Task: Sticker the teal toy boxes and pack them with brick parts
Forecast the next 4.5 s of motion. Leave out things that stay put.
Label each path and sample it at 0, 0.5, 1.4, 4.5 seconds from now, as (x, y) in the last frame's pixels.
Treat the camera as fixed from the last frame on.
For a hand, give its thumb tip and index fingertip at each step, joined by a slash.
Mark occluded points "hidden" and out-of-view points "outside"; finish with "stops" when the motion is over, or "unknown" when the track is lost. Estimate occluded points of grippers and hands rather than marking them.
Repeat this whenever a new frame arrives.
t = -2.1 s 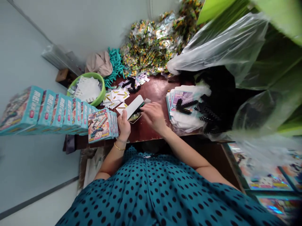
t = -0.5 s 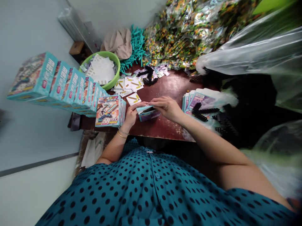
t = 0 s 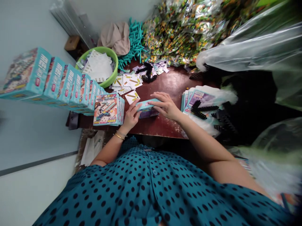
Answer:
teal toy box: (148, 109) (129, 111) (100, 115) (100, 115)
left hand: (143, 114)/(141, 105) (152, 134)/(155, 131) (161, 128)/(162, 126) (140, 116)/(142, 113)

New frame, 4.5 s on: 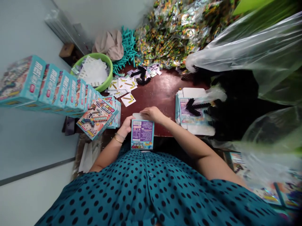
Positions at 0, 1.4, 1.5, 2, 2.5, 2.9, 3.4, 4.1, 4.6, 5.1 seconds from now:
teal toy box: (143, 133) (144, 129) (150, 116) (145, 103) (145, 107) (141, 100) (143, 113) (143, 114) (141, 113) (143, 106)
black pickaxe-shaped plate: hidden hidden hidden hidden hidden hidden hidden hidden (133, 69) (138, 75)
white pickaxe sticker sheet: hidden hidden hidden hidden hidden hidden (124, 82) (132, 87) (140, 75) hidden
left hand: (136, 116)/(139, 114) (129, 112)/(133, 114) (126, 110)/(129, 107) (158, 119)/(158, 106) (136, 105)/(140, 102) (130, 96)/(134, 97) (131, 107)/(137, 109) (131, 110)/(137, 109) (129, 108)/(133, 108) (142, 113)/(146, 106)
right hand: (141, 115)/(139, 115) (152, 121)/(151, 111) (153, 116)/(156, 104) (161, 102)/(158, 101) (158, 72)/(156, 71) (147, 83)/(142, 82) (129, 88)/(128, 87) (136, 86)/(133, 83) (144, 73)/(141, 79) (141, 80)/(139, 75)

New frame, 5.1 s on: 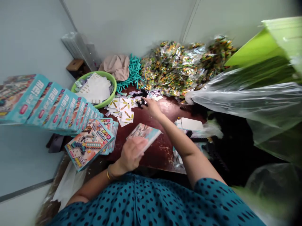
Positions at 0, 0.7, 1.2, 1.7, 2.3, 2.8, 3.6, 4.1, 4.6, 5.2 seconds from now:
teal toy box: (143, 137) (138, 132) (138, 132) (138, 132) (138, 132) (138, 132) (145, 136) (148, 135) (152, 139) (152, 147)
black pickaxe-shaped plate: (141, 102) (142, 131) (143, 131) (142, 132) (151, 138) (160, 144) (161, 141) (160, 135) hidden hidden
clear bag of small bricks: hidden hidden (137, 135) (136, 136) (146, 139) (151, 148) (155, 148) (154, 140) hidden hidden
teal plastic brick tool: hidden hidden hidden (137, 85) (146, 131) (149, 140) hidden hidden hidden hidden
left hand: (141, 150)/(146, 140) (139, 126)/(140, 123) (139, 128)/(139, 128) (134, 129)/(136, 129) (146, 134)/(144, 132) (156, 142)/(151, 137) (153, 150)/(154, 140) (151, 142)/(151, 132) (142, 138)/(142, 129) (151, 139)/(151, 134)
right hand: (143, 107)/(142, 101) (169, 92)/(166, 91) (138, 106)/(136, 107) (137, 85)/(136, 86) (151, 148)/(146, 149) (156, 149)/(162, 137) (156, 141)/(162, 127) (164, 139)/(172, 126) (166, 137)/(162, 127) (158, 141)/(150, 133)

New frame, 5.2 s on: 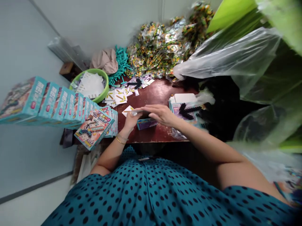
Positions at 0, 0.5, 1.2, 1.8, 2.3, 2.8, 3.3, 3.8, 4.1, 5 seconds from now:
teal toy box: (146, 119) (144, 121) (143, 121) (161, 121) (136, 119) (94, 122) (94, 118) stops
teal toy box: hidden hidden hidden hidden hidden hidden hidden hidden (182, 114) (139, 115)
left hand: (144, 113)/(144, 109) (143, 118)/(145, 110) (140, 124)/(143, 118) (159, 141)/(160, 131) (103, 148)/(96, 138) (92, 151)/(74, 145) (136, 139)/(139, 134) (166, 121)/(166, 119) (160, 117)/(161, 120) (132, 111)/(135, 110)
right hand: (149, 112)/(141, 108) (149, 121)/(144, 116) (151, 123)/(144, 116) (158, 128)/(169, 114) (142, 110)/(139, 105) (103, 102)/(104, 100) (166, 119)/(171, 112) (175, 126)/(176, 121) (159, 129)/(157, 126) (141, 108)/(148, 97)

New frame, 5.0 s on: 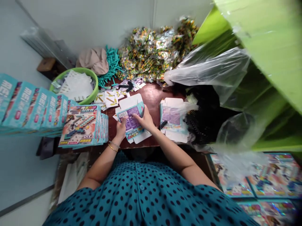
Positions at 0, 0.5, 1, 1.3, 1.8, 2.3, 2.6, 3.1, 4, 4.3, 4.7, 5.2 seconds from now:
teal toy box: (132, 120) (131, 140) (130, 150) (130, 151) (129, 153) (132, 121) (127, 114) (130, 123) (128, 121) (128, 115) (123, 105) (128, 116)
black pickaxe-shaped plate: (163, 125) (163, 125) (163, 125) (163, 125) (163, 125) (163, 125) (155, 130) (149, 94) stops
white pickaxe sticker sheet: (121, 116) (121, 116) (121, 116) (121, 116) (121, 116) (121, 116) (121, 116) (121, 116) (121, 116) (121, 116) (121, 116) (145, 144)
small purple and white label: hidden hidden hidden hidden hidden hidden hidden (128, 95) (150, 142) (146, 127) (130, 103) hidden
left hand: (125, 116)/(127, 114) (124, 126)/(123, 120) (124, 136)/(127, 131) (122, 136)/(125, 132) (120, 143)/(123, 143) (132, 139)/(131, 128) (140, 130)/(138, 117) (134, 144)/(139, 131) (128, 139)/(133, 130) (123, 119)/(127, 114) (114, 106)/(116, 103) (127, 116)/(128, 116)
right hand: (133, 113)/(140, 102) (141, 129)/(140, 121) (132, 135)/(130, 132) (129, 136)/(126, 135) (132, 145)/(126, 140) (135, 137)/(133, 128) (153, 138)/(152, 129) (132, 102)/(130, 97) (153, 146)/(150, 144) (149, 128)/(144, 126) (132, 107)/(128, 103) (149, 148)/(143, 145)

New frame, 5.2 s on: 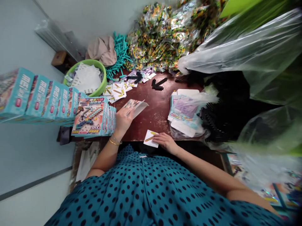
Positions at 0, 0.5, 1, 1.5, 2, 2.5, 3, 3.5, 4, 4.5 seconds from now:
black pickaxe-shaped plate: (159, 84) (159, 84) (134, 111) (133, 104) (135, 102) (136, 101) (143, 106) (175, 125) (166, 108) (152, 104)
clear bag of small bricks: hidden hidden hidden hidden (132, 110) (131, 109) (139, 116) (170, 131) (159, 113) (149, 112)
teal plastic brick tool: hidden hidden hidden hidden hidden (114, 74) (136, 113) (167, 127) (155, 112) hidden
left hand: (133, 109)/(135, 109) (136, 116)/(137, 117) (131, 107)/(135, 105) (130, 109)/(130, 107) (129, 106)/(129, 105) (128, 106)/(129, 106) (137, 108)/(135, 107) (145, 117)/(146, 112) (150, 116)/(150, 108) (144, 113)/(145, 105)
right hand: (156, 142)/(150, 139) (148, 98)/(144, 94) (140, 111)/(136, 110) (150, 54)/(149, 52) (127, 94)/(127, 97) (121, 81)/(118, 80) (144, 114)/(146, 105) (171, 128)/(166, 118) (162, 111)/(164, 101) (150, 104)/(151, 96)

